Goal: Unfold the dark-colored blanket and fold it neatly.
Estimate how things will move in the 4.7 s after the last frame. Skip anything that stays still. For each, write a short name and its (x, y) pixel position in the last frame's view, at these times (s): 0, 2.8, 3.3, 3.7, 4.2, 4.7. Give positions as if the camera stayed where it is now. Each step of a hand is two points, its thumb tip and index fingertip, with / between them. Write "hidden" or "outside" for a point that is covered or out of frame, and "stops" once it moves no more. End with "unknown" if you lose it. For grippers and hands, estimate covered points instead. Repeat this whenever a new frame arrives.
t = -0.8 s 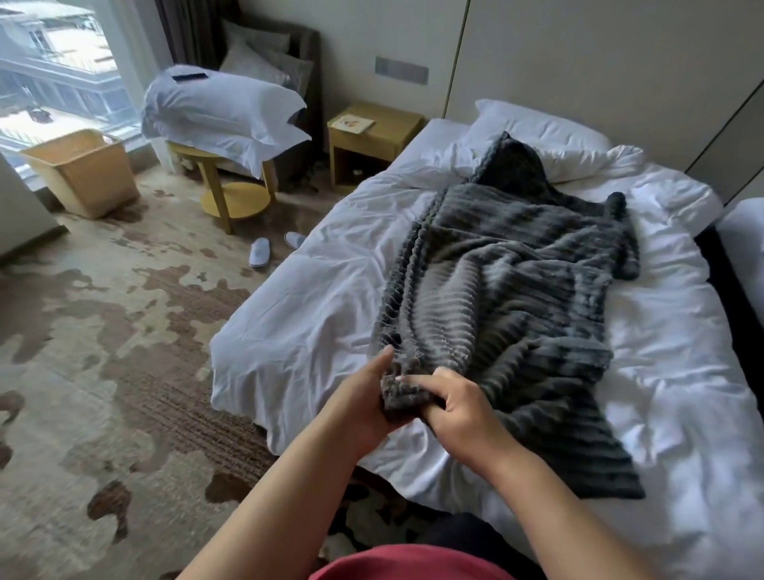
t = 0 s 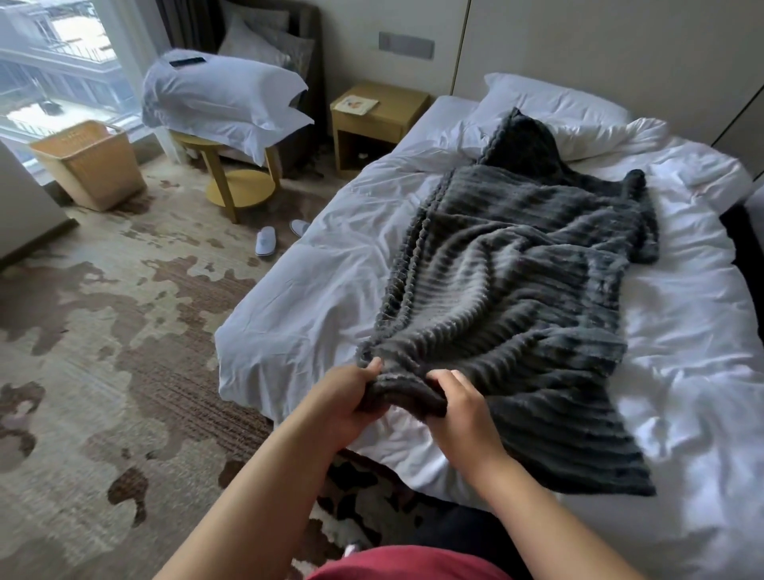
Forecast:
dark gray ribbed blanket: (516, 287) (562, 480) (691, 319) (650, 386) (604, 460) (582, 347)
left hand: (385, 364)/(390, 366) (314, 535)/(314, 554) unknown
right hand: (430, 405)/(422, 389) outside outside unknown

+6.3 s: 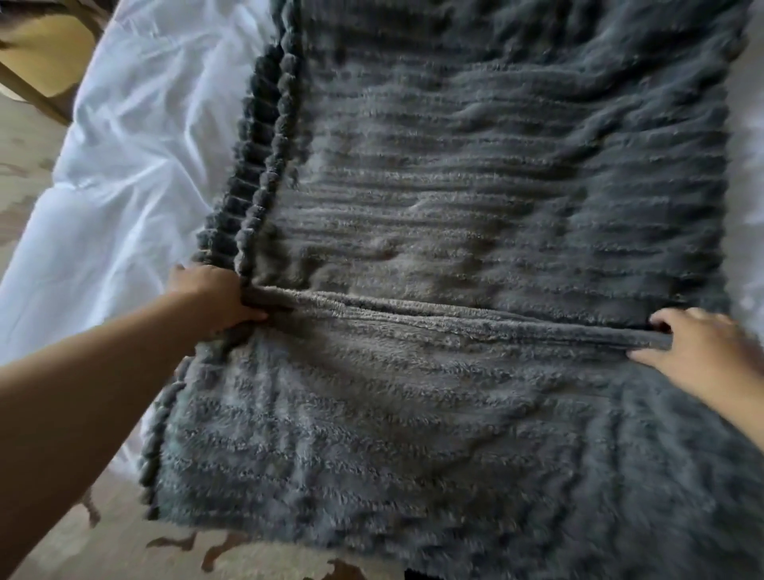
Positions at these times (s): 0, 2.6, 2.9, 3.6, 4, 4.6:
dark gray ribbed blanket: (477, 239) hidden hidden (485, 256) (479, 227) (393, 257)

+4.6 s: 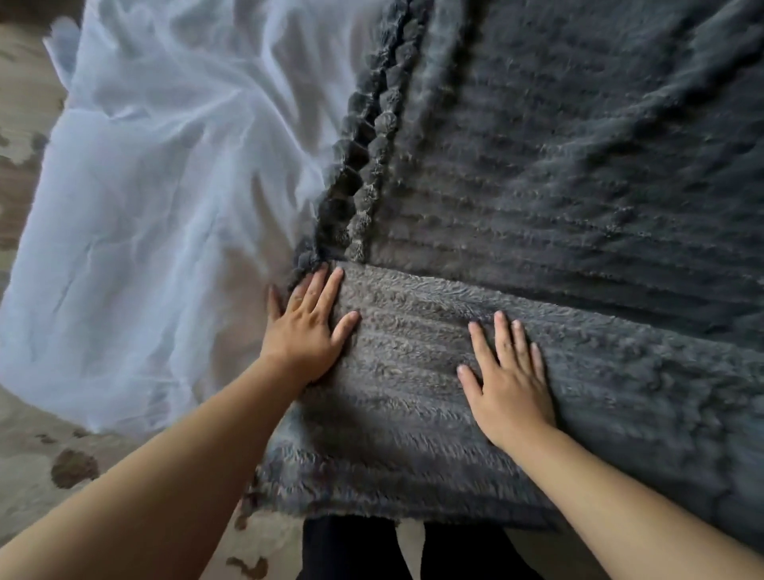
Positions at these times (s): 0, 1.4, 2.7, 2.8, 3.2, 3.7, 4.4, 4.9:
dark gray ribbed blanket: (549, 227) (603, 274) outside hidden hidden outside outside (700, 231)
left hand: (354, 309)/(335, 266) (616, 384)/(591, 344) (440, 542)/(439, 431) outside/(494, 486) unknown
right hand: (459, 360)/(478, 315) (760, 392)/(757, 356) outside outside outside outside outside outside

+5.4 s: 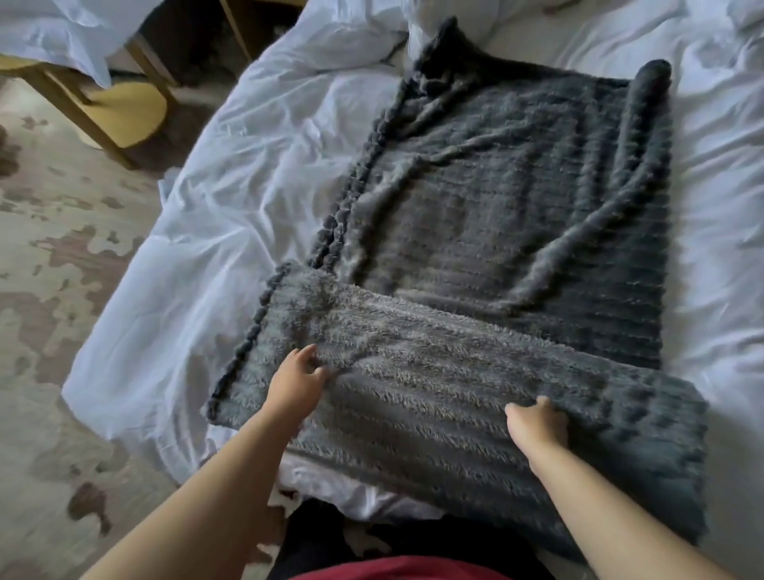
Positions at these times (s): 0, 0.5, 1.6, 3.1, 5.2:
dark gray ribbed blanket: (477, 293) (444, 284) (464, 320) (512, 324) hidden
left hand: (324, 365)/(314, 342) (330, 323)/(336, 293) (363, 351)/(355, 323) (416, 458)/(406, 424) unknown
right hand: (513, 407)/(538, 404) (348, 339)/(368, 308) (428, 376)/(434, 344) (571, 511)/(567, 480) unknown

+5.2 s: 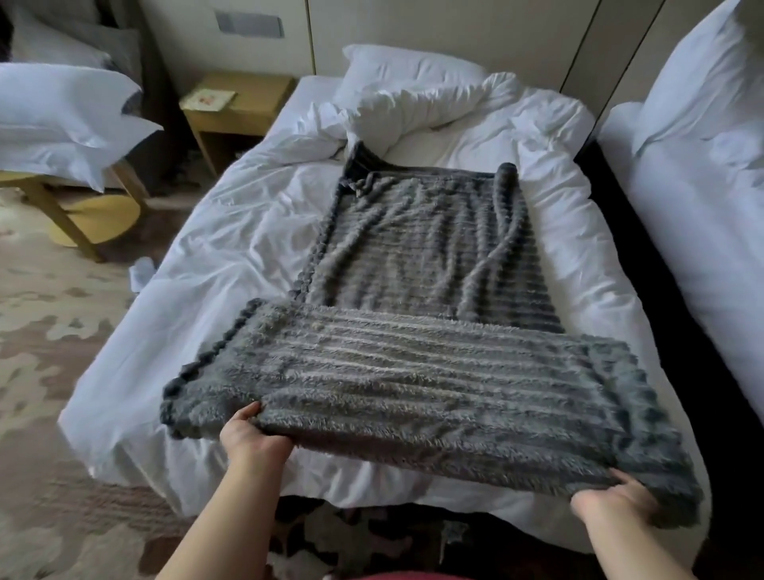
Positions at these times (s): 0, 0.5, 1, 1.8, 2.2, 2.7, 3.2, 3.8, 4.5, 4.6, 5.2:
dark gray ribbed blanket: hidden hidden (425, 305) (431, 277) (409, 269) (389, 265) (386, 266) (380, 264) (422, 297) (420, 300) (428, 289)

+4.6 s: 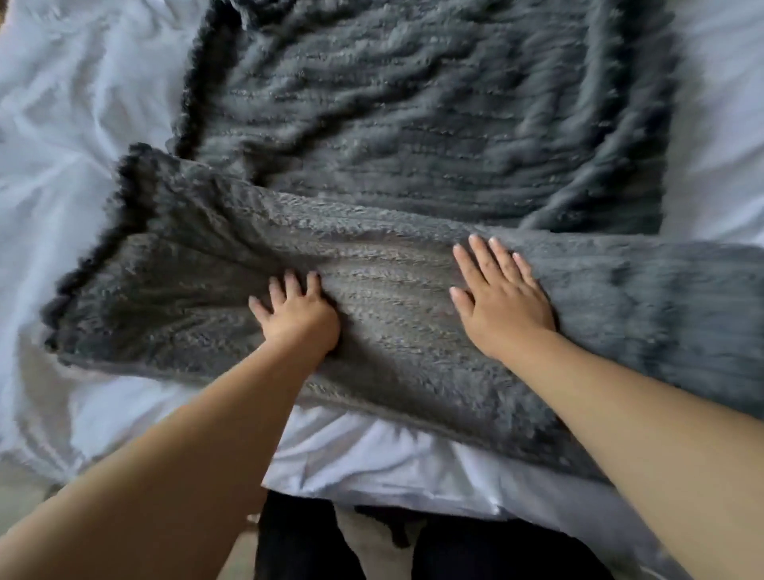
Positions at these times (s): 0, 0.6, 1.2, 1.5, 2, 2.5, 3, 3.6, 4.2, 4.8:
dark gray ribbed blanket: (406, 227) (408, 215) (415, 215) (408, 211) (434, 183) (405, 136) (331, 105) (350, 110) (423, 130) (496, 132)
left hand: (316, 295)/(304, 269) (498, 236)/(483, 215) (520, 221)/(505, 193) (515, 221)/(503, 195) (488, 113)/(478, 78) (368, 29)/(366, 2) outside outside (404, 27)/(389, 7) (522, 45)/(509, 15)
right hand: (454, 284)/(460, 241) (644, 205)/(647, 208) (661, 181)/(667, 198) (558, 162)/(554, 127) (548, 86)/(566, 56) (430, 43)/(450, 11) outside outside (513, 3)/(539, 12) outside

